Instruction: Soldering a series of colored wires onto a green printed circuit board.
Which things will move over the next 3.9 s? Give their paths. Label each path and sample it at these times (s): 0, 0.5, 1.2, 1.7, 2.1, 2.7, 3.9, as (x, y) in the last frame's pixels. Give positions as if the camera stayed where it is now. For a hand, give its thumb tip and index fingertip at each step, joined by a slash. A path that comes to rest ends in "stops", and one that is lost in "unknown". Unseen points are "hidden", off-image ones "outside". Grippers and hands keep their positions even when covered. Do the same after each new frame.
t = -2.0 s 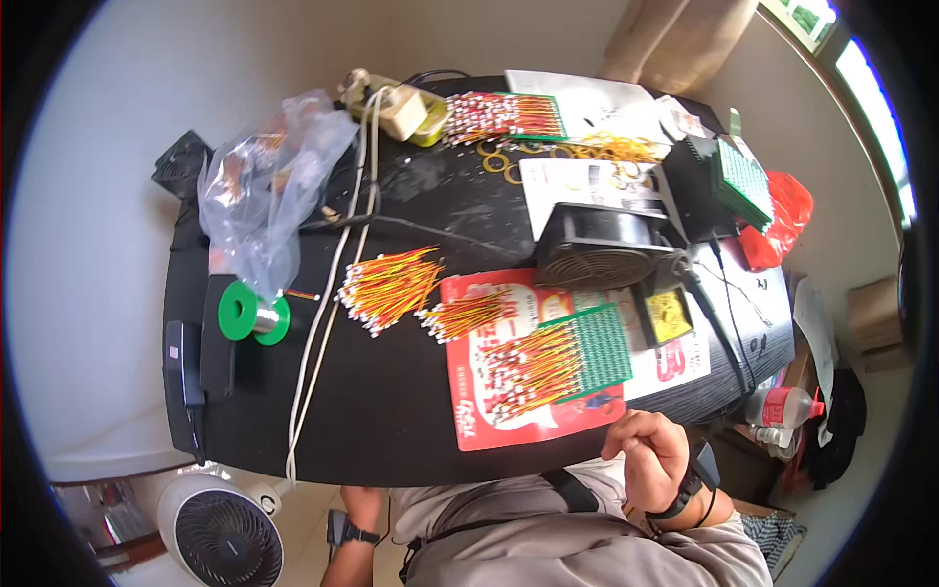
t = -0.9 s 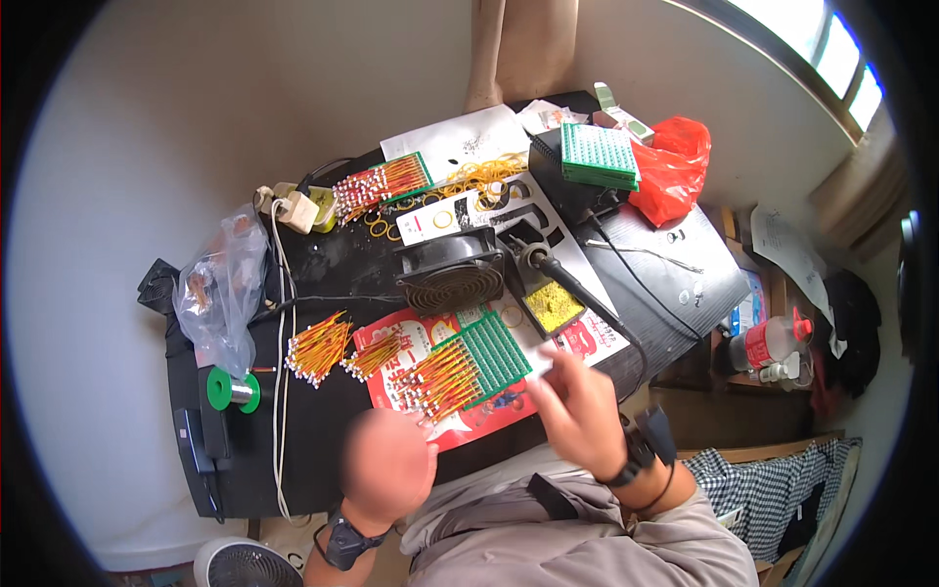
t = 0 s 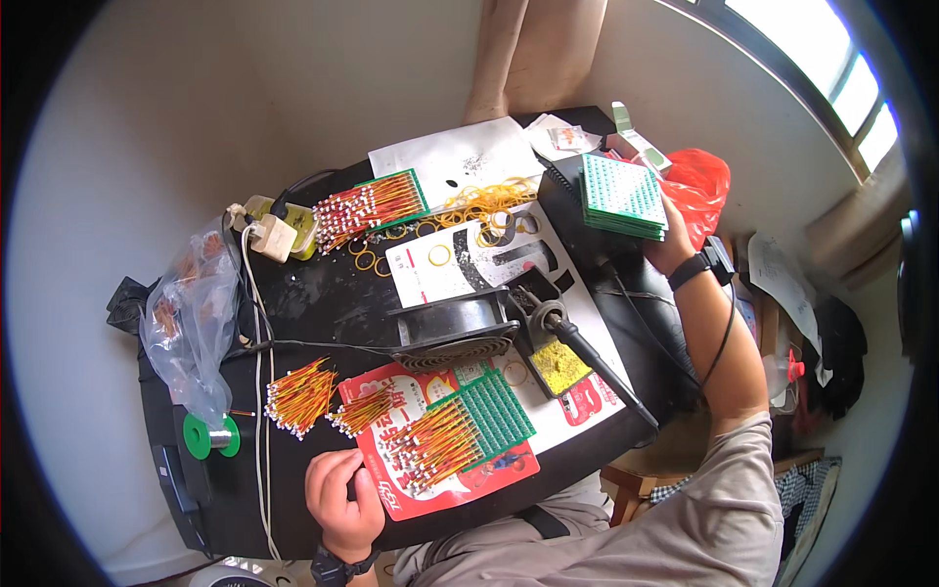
left hand: (357, 470)/(355, 457) (361, 471)/(356, 457) (368, 477)/(368, 467) (373, 481)/(371, 470) (375, 478)/(377, 468) (381, 475)/(381, 465) unknown
right hand: (654, 182)/(627, 180) (662, 178)/(626, 179) (667, 191)/(629, 188) (663, 200)/(634, 194) (665, 216)/(643, 211) (582, 260)/(622, 217) (586, 258)/(612, 229)

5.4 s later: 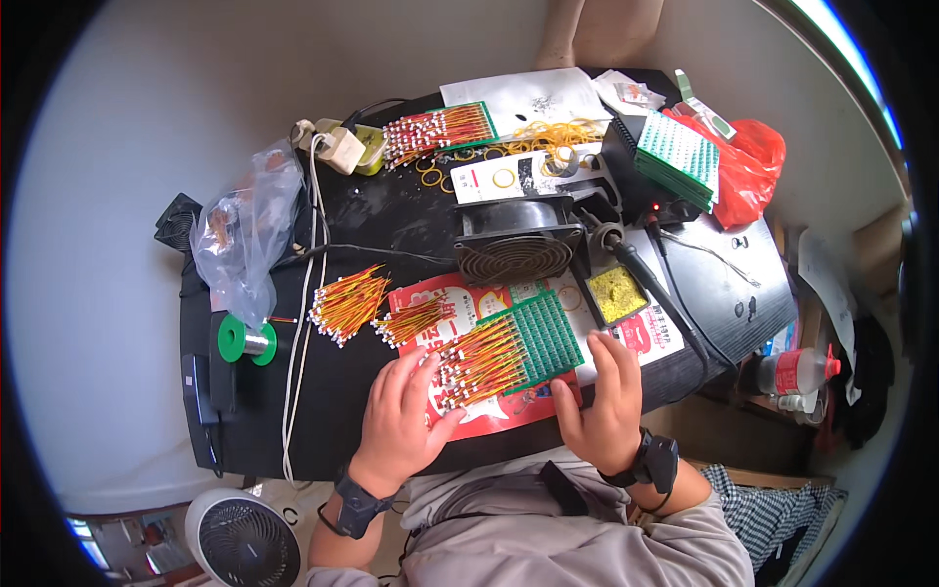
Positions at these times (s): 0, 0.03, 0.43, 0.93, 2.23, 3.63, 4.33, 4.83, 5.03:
left hand: (455, 416)/(429, 358) (454, 415)/(430, 359) (438, 414)/(426, 372) (401, 513)/(408, 510) (417, 437)/(414, 427) (376, 318)/(371, 322) (345, 340)/(340, 338) (358, 343)/(361, 335) (393, 346)/(400, 307)
right hand: (558, 393)/(583, 351) (557, 386)/(583, 344) (559, 393)/(578, 358) (574, 384)/(586, 360) (587, 381)/(597, 344) (580, 397)/(587, 361) (593, 401)/(598, 365) (603, 397)/(607, 358) (592, 384)/(597, 348)

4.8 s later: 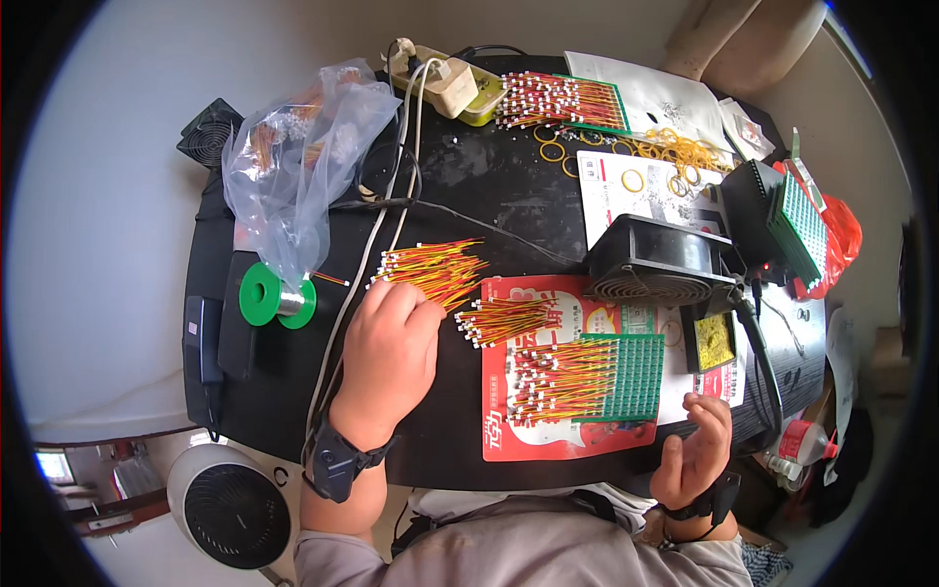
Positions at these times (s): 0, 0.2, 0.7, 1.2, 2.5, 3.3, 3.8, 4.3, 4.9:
left hand: (429, 327)/(437, 318) (477, 342)/(499, 299) (485, 345)/(502, 313) (466, 356)/(478, 321) (650, 520)/(670, 510) (661, 523)/(672, 509) (649, 510)/(671, 491) (640, 575)/(663, 555) (653, 521)/(689, 507)
right hand: (671, 437)/(692, 404) (666, 423)/(689, 393) (662, 439)/(686, 407) (645, 433)/(667, 409) (796, 455)/(807, 401) (809, 449)/(814, 407) (795, 503)/(787, 474) (741, 509)/(769, 498) (785, 460)/(783, 420)

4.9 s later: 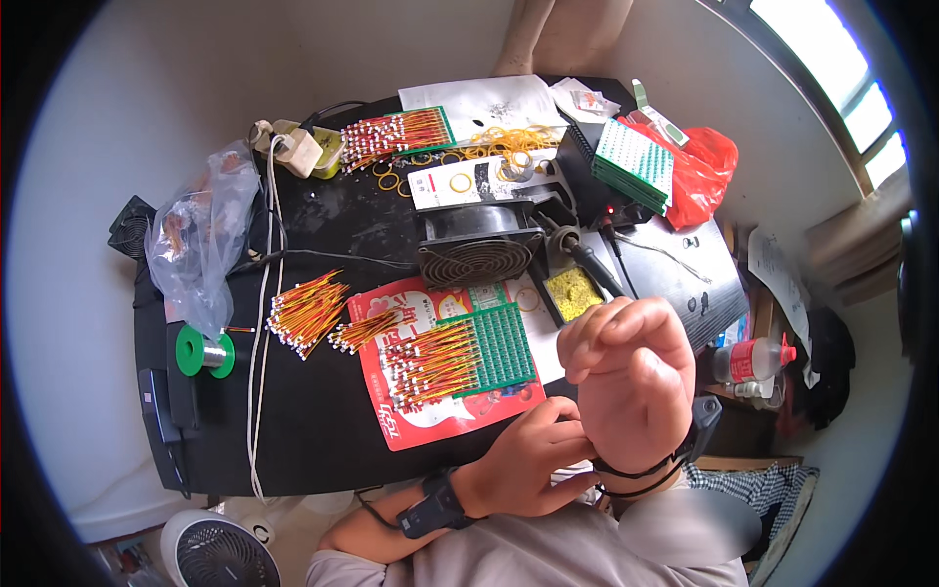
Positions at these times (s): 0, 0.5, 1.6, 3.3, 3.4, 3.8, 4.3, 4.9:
left hand: (582, 476)/(610, 451) (562, 475)/(585, 444) (285, 293)/(262, 283) (243, 353)/(297, 373) (237, 350)/(294, 372) (249, 300)/(294, 346) (317, 299)/(348, 334) (391, 333)/(381, 344)
right hand: (639, 365)/(615, 327) (609, 375)/(619, 315) (362, 498)/(361, 473) (374, 510)/(382, 491) (374, 511)/(384, 491) (378, 509)/(370, 459) (398, 527)/(365, 466) (470, 448)/(457, 425)

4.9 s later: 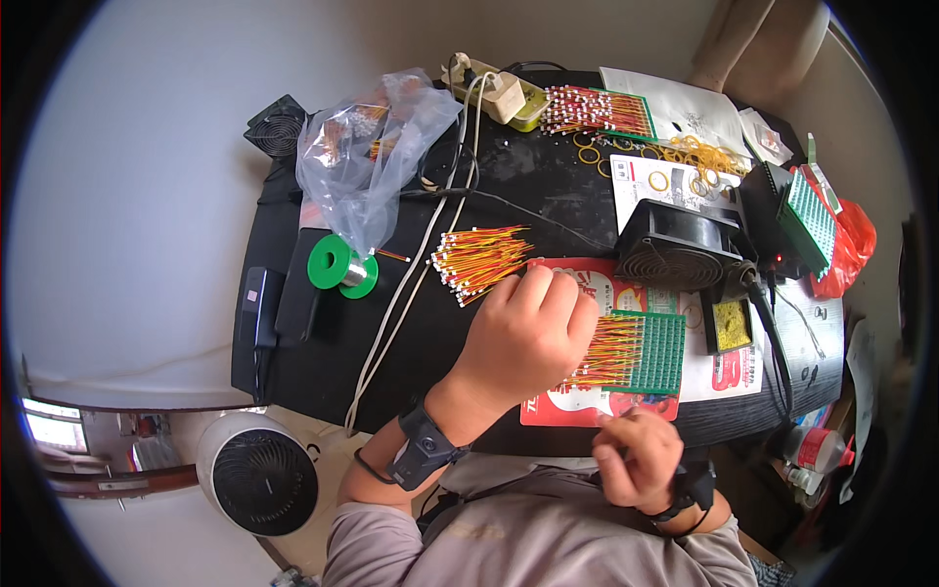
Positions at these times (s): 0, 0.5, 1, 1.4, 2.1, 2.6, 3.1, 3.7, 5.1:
black soldering iron: (763, 308) (763, 308) (763, 308) (763, 308) (763, 308) (765, 321) (794, 337) (769, 319) (737, 364)
left hand: (573, 310)/(564, 318) (555, 340)/(555, 333) (550, 342)/(552, 337) (563, 339)/(561, 337) (550, 338)/(554, 336) (534, 326)/(540, 319) (517, 314)/(521, 300) (541, 338)/(550, 330) (568, 395)/(579, 361)
right hand: (596, 443)/(602, 418) (692, 349)/(700, 336) (689, 355)/(696, 352) (704, 358)/(703, 354) (706, 352)/(708, 350) (741, 355)/(761, 327) (807, 349)/(802, 330) (747, 333)/(769, 312) (740, 386)/(733, 370)

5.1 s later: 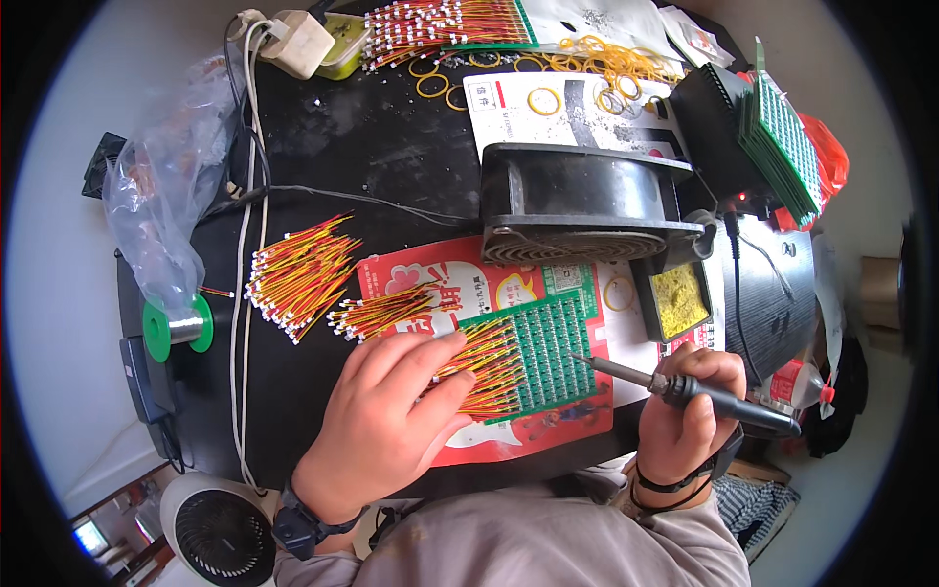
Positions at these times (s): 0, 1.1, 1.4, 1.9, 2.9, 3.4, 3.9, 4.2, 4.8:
black soldering iron: (697, 393) (724, 413) (724, 414) (724, 415) (724, 418) (714, 416) stops
black square fan with wire grille: (581, 205) (581, 205) (580, 210) (564, 232) stops
green circuit board with colored wires: (525, 357) (537, 373) (537, 373) (537, 373) (528, 362) stops
left hand: (460, 422)/(463, 382) (478, 265)/(499, 133) (470, 240)/(500, 136) (455, 269)/(486, 160) (461, 459)/(462, 411) (451, 434)/(450, 397) (495, 417)/(504, 361) (492, 417)/(496, 364) (373, 352)/(371, 337)
right hand: (700, 405)/(690, 367) (707, 408)/(703, 368) (704, 404)/(703, 366) (704, 407)/(701, 368) (710, 420)/(700, 379) (710, 415)/(702, 377) (714, 419)/(701, 380) (710, 415)/(700, 376) (719, 416)/(704, 377)

